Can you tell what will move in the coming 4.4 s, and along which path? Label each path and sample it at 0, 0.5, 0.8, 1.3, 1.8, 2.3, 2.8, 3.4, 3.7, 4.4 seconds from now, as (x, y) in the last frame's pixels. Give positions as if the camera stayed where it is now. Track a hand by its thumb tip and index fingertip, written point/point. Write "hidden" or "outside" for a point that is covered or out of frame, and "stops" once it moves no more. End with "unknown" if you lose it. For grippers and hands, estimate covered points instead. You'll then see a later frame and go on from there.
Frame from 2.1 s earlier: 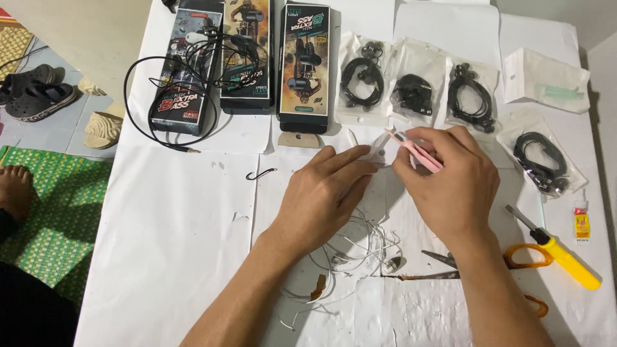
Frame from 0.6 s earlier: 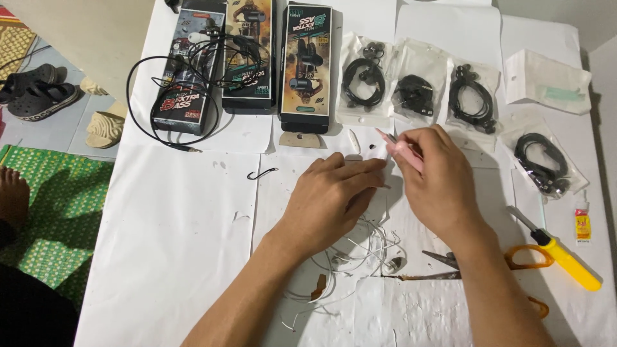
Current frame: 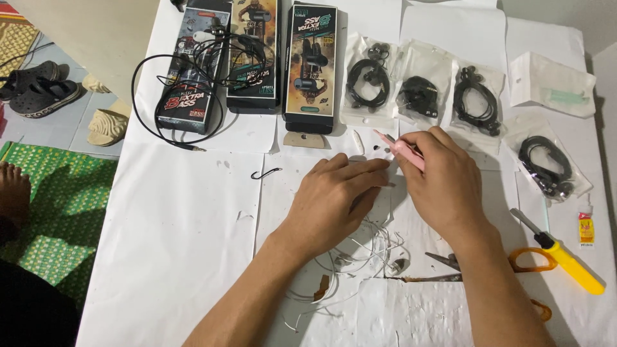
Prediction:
small white plastic casing piece: hidden hidden hidden hidden hidden hidden (378, 150) (345, 129) (348, 131) (357, 138)
left hand: (375, 185)/(383, 183) (369, 179)/(380, 175) (365, 185)/(384, 165) (361, 176)/(384, 160) (365, 175)/(385, 161) (374, 175)/(383, 166) (365, 163)/(367, 156) (340, 140)/(348, 136) (341, 144)/(350, 136) (351, 150)/(356, 145)
right hand: (397, 154)/(402, 146) (396, 157)/(402, 149) (397, 157)/(402, 149) (399, 155)/(405, 145) (395, 155)/(410, 138) (393, 155)/(408, 136) (417, 136)/(421, 125) (377, 162)/(378, 145) (373, 164)/(375, 154) (381, 164)/(386, 158)

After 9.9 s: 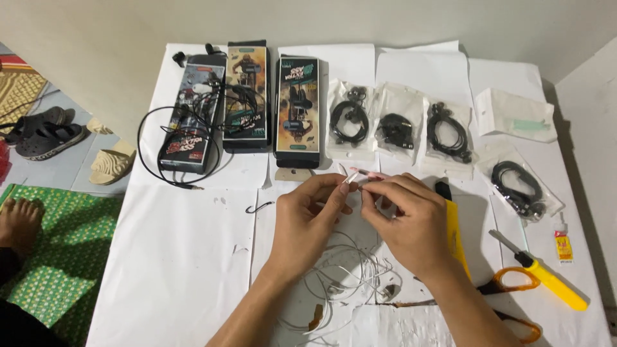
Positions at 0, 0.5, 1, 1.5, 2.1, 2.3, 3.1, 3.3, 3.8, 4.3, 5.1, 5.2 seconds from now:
small white plastic casing piece: (350, 178) (350, 175) (348, 178) (353, 178) (317, 164) (311, 164) (295, 158) (303, 158) (309, 159) (347, 179) stops
white earphone cable: (339, 279) (339, 279) (339, 279) (339, 279) (339, 279) (339, 279) (339, 279) (339, 279) (339, 279) (341, 264) stops
left hand: (346, 191)/(349, 185) (345, 190)/(348, 182) (345, 189)/(347, 181) (341, 186)/(345, 182) (315, 172)/(313, 163) (313, 168)/(308, 164) (291, 165)/(297, 161) (300, 168)/(305, 160) (304, 168)/(310, 161) (345, 190)/(351, 185) (344, 188)/(346, 185) (341, 189)/(345, 183)
right hand: (364, 188)/(365, 196) (361, 191)/(364, 197) (369, 183)/(366, 190) (374, 178)/(369, 173) (383, 174)/(383, 167) (359, 186)/(360, 185) (334, 262)/(328, 255) (311, 339)/(303, 321) (325, 306)/(324, 297) (366, 202)/(370, 187) (365, 200)/(367, 189) (364, 203)/(363, 193)

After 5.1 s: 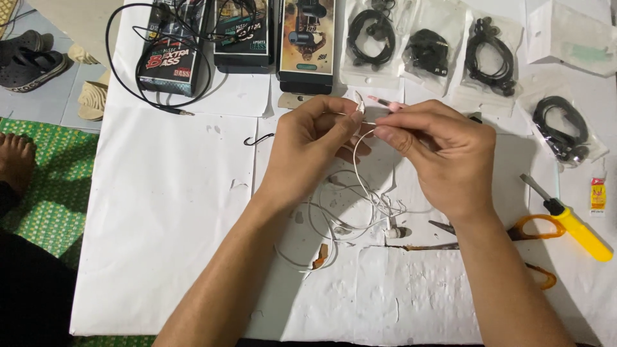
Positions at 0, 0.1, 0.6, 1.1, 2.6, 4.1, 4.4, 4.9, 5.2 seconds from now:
small white plastic casing piece: (360, 108) (358, 108) (370, 117) (377, 123) (391, 123) (379, 124) (381, 127) stops
left hand: (357, 117)/(360, 116) (352, 119)/(358, 113) (365, 126)/(369, 121) (370, 141)/(383, 118) (377, 146)/(383, 139) (370, 132)/(376, 129) (375, 144)/(381, 122) (370, 142)/(375, 137) (367, 143)/(371, 139)
right hand: (381, 134)/(385, 120) (379, 138)/(379, 125) (374, 141)/(377, 127) (386, 134)/(392, 111) (414, 118)/(414, 103) (394, 136)/(393, 113) (396, 131)/(398, 112) (397, 138)/(400, 118) (400, 134)/(393, 115)

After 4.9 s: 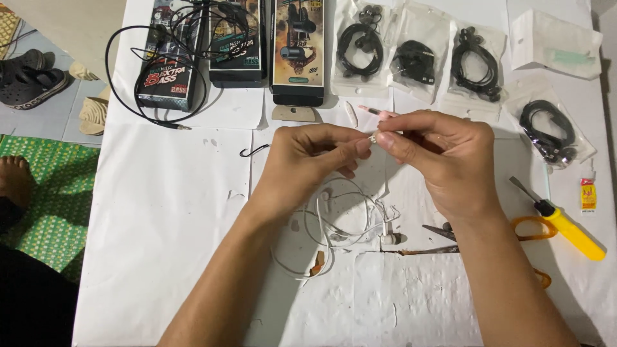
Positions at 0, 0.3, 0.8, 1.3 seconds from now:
right hand: (387, 144)/(389, 124) (390, 140)/(382, 121) (387, 142)/(378, 136) (387, 142)/(381, 133)

